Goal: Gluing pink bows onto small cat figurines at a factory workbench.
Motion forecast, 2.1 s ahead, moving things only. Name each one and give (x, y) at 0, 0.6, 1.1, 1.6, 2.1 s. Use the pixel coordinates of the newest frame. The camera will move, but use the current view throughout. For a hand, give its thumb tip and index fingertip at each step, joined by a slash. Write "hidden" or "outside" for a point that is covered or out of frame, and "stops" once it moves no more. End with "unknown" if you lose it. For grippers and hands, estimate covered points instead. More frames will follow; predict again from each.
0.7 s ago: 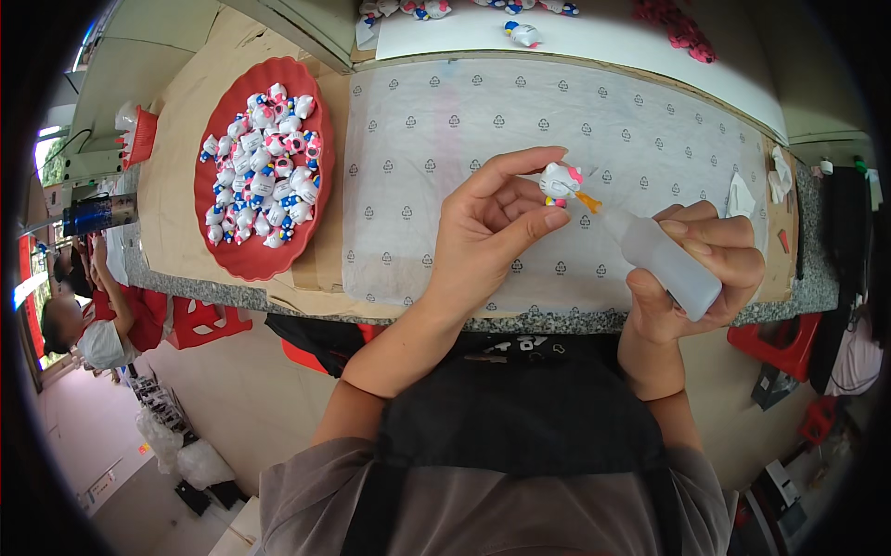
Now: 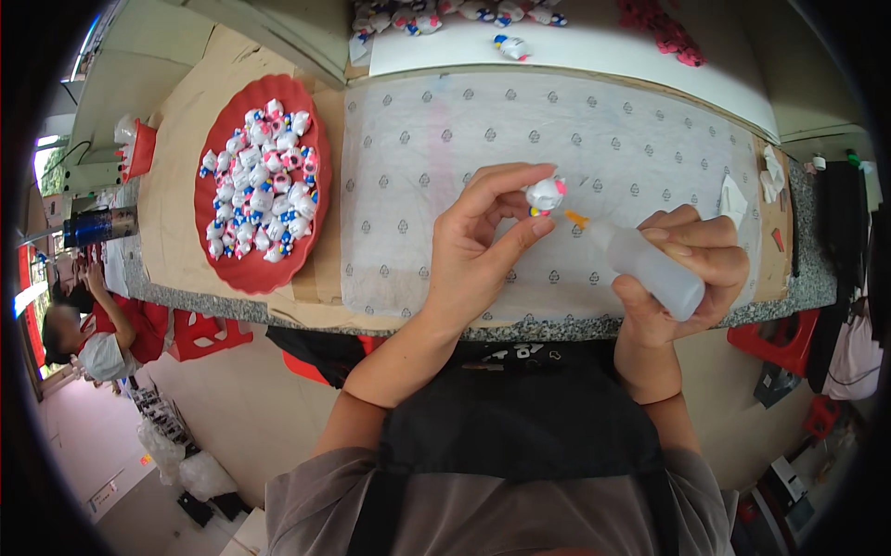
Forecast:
white cat figurine: (544, 195) (505, 173) (517, 178) (520, 175) (536, 181)
glue bottle with orange nozzle: (646, 265) (721, 53) (698, 33) (671, 13) (667, 203)
left hand: (550, 227)/(545, 172) (513, 204)/(493, 146) (525, 207)/(508, 149) (528, 206)/(511, 148) (543, 213)/(526, 151)
right hand: (594, 280)/(678, 247) (700, 39)/(707, 27) (649, 2)/outside (653, 22)/(656, 11) (623, 194)/(624, 183)

